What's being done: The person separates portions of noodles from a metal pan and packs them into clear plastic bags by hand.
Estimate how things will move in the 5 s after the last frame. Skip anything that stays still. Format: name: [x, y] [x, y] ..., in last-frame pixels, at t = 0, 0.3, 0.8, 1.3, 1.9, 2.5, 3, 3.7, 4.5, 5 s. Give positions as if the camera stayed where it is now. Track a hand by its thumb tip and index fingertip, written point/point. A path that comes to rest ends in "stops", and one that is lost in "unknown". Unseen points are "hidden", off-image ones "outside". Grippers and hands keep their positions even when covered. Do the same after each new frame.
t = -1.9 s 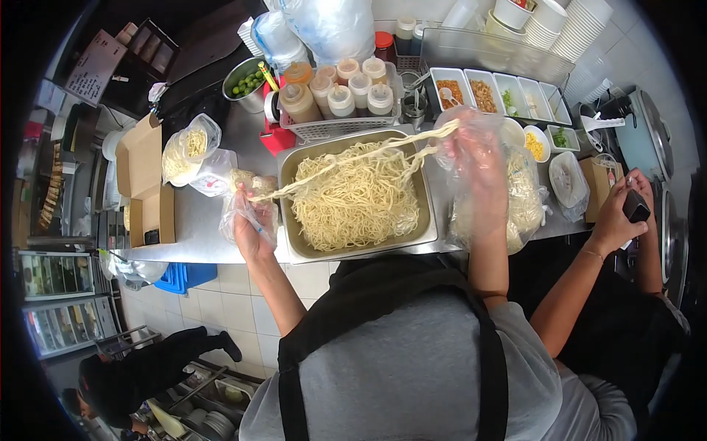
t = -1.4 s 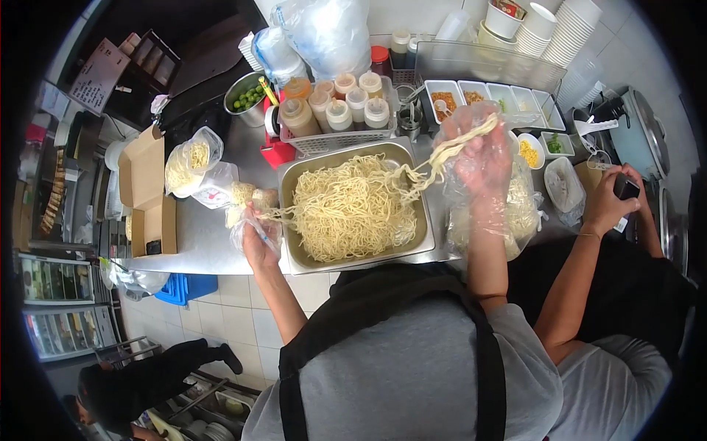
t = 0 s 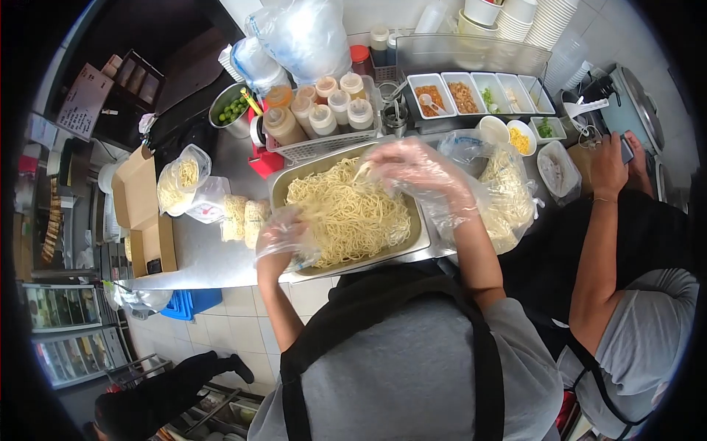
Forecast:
handful of yellow noodles: [362, 172] [341, 204] [329, 156] [313, 188] [338, 206] [336, 198] [336, 201] [338, 198] [342, 196] [357, 188]
left hand: [298, 227]/[296, 217] [278, 226]/[275, 214] [284, 227]/[281, 216] [293, 222]/[288, 209] [316, 228]/[315, 218] [335, 215]/[331, 213] [312, 213]/[315, 207] [334, 218]/[330, 212] [262, 233]/[257, 228] [258, 233]/[256, 226]
right hand: [379, 184]/[370, 166] [346, 219]/[339, 204] [330, 163]/[331, 144] [322, 178]/[317, 172] [346, 209]/[342, 208] [339, 207]/[351, 210] [344, 196]/[342, 191] [334, 209]/[341, 195] [398, 164]/[402, 161] [396, 152]/[398, 148]

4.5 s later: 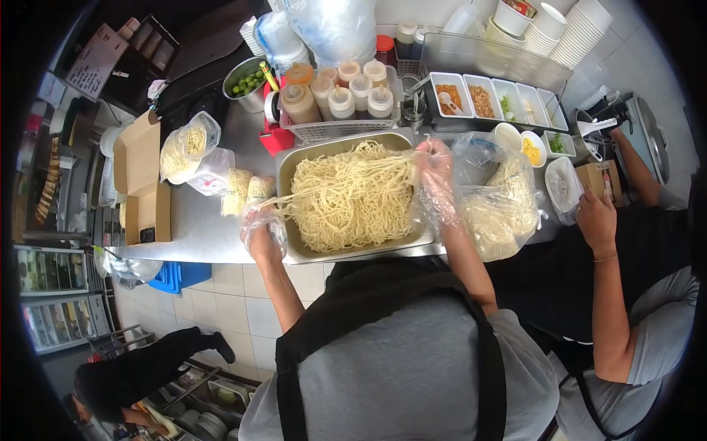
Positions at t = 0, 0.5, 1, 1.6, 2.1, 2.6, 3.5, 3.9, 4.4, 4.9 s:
handful of yellow noodles: [353, 181] [371, 175] [353, 177] [328, 119] [348, 180] [336, 126] [311, 142] [359, 173] [359, 185] [380, 171]
left hand: [266, 210]/[261, 205] [261, 210]/[259, 202] [284, 212]/[270, 191] [283, 210]/[268, 190] [323, 166]/[323, 160] [322, 180]/[321, 172] [315, 187]/[317, 184] [233, 205]/[240, 204] [230, 154]/[192, 169] [225, 185]/[215, 188]
right hand: [414, 157]/[419, 154] [417, 143]/[419, 139] [362, 188]/[344, 172] [313, 95]/[301, 80] [364, 202]/[347, 188] [337, 118]/[332, 92] [345, 90]/[315, 83] [374, 176]/[352, 157] [373, 193]/[352, 168] [389, 170]/[369, 153]

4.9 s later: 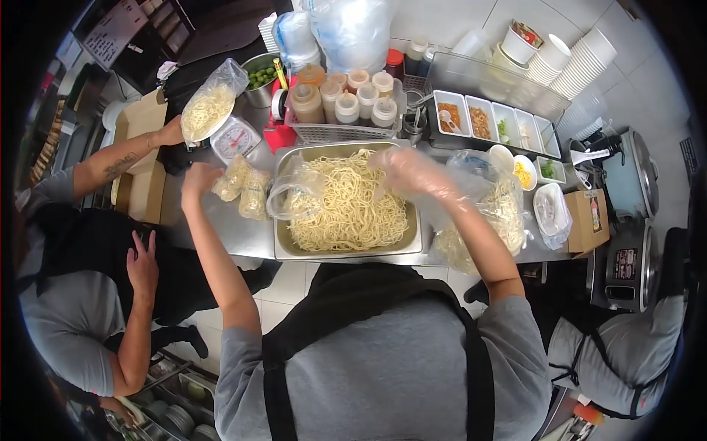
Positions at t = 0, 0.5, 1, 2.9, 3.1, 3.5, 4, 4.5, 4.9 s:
small open clear plastic bag of noodles: [212, 104] [203, 109] [206, 109] hidden [339, 101] [332, 97] [238, 71] [218, 99] [214, 100]
handful of yellow noodles: [378, 176] [368, 164] [382, 102] hidden outside hidden hidden hidden hidden
left hand: [223, 173]/[213, 176] [264, 76]/[253, 60] [244, 81]/[233, 60] unknown
right hand: [386, 176]/[369, 158] [381, 148]/[376, 139] [406, 29]/[381, 5] unknown

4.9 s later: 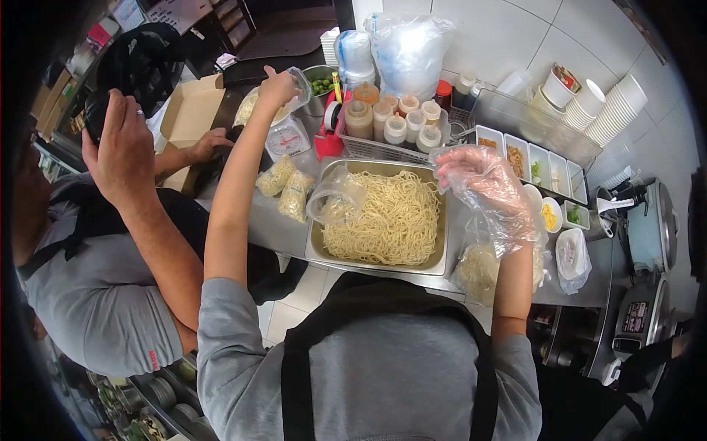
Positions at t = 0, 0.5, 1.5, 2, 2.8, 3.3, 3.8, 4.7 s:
small open clear plastic bag of noodles: [271, 99] [262, 93] [336, 121] [349, 139] [332, 144] [335, 138] [337, 136] [323, 137]
left hand: [298, 94]/[295, 79] [260, 74]/[260, 62] [316, 102]/[318, 62] [326, 131]/[328, 85] [313, 141]/[316, 97] [315, 129]/[318, 84] [319, 127]/[319, 82] [302, 128]/[302, 82]
right hand: [459, 183]/[443, 166] [420, 189]/[418, 185] [438, 129]/[439, 132] [371, 70]/[366, 53] [413, 175]/[412, 169] [430, 113]/[439, 112] [389, 164]/[390, 167] [410, 157]/[416, 150]

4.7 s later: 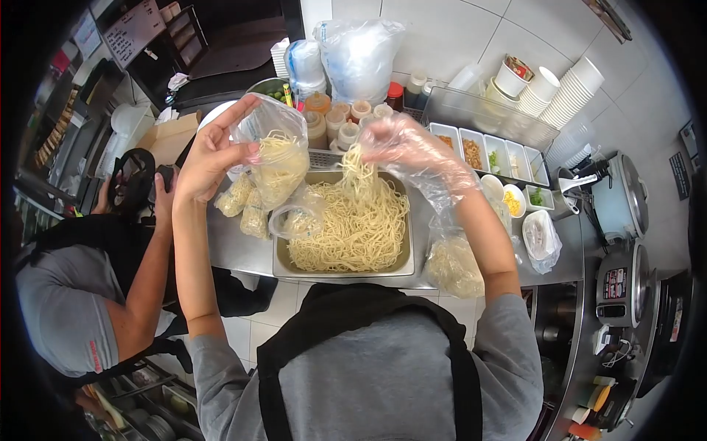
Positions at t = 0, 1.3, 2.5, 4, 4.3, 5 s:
small open clear plastic bag of noodles: [277, 152] [289, 164] [300, 158] [278, 142] [208, 113] [222, 119]
left hand: [256, 146]/[254, 99] [267, 153]/[266, 104] [278, 150]/[278, 102] [243, 119]/[248, 81] [193, 84]/[198, 64] [230, 105]/[232, 86]
right hand: [366, 163]/[371, 156] [350, 206]/[344, 193] [372, 188]/[371, 187] [297, 55]/[289, 44] [384, 127]/[375, 113] [398, 190]/[390, 181]

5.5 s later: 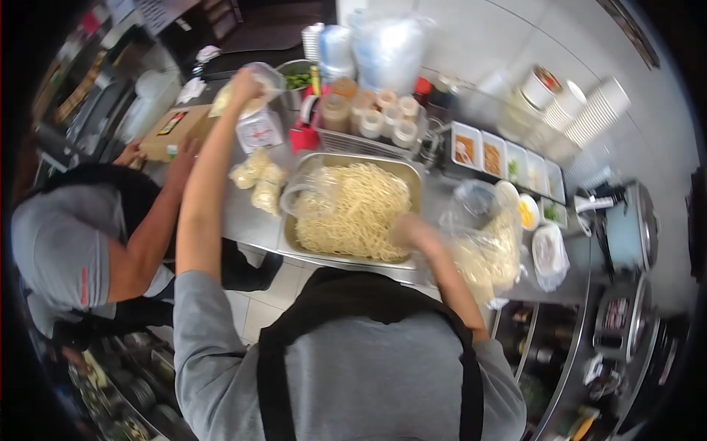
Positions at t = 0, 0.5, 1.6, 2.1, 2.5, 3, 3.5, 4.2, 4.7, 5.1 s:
small open clear plastic bag of noodles: [247, 93] [264, 78] [313, 127] [296, 132] [293, 133] [301, 137] [324, 141] [235, 82] [240, 94] [236, 98]
left hand: [258, 88]/[259, 71] [236, 48]/[242, 34] [297, 105]/[303, 73] [278, 116]/[284, 82] [272, 118]/[277, 83] [281, 129]/[288, 87] [306, 133]/[311, 90] [221, 58]/[225, 38] [254, 88]/[256, 67] [269, 100]/[274, 81]
right hand: [388, 237]/[398, 232] [388, 211]/[392, 201] [351, 250]/[338, 244] [369, 207]/[360, 199] [374, 169]/[368, 163] [382, 76]/[373, 65] [320, 79]/[307, 67] [407, 90]/[402, 77] [419, 120]/[413, 109] [404, 172]/[397, 157]

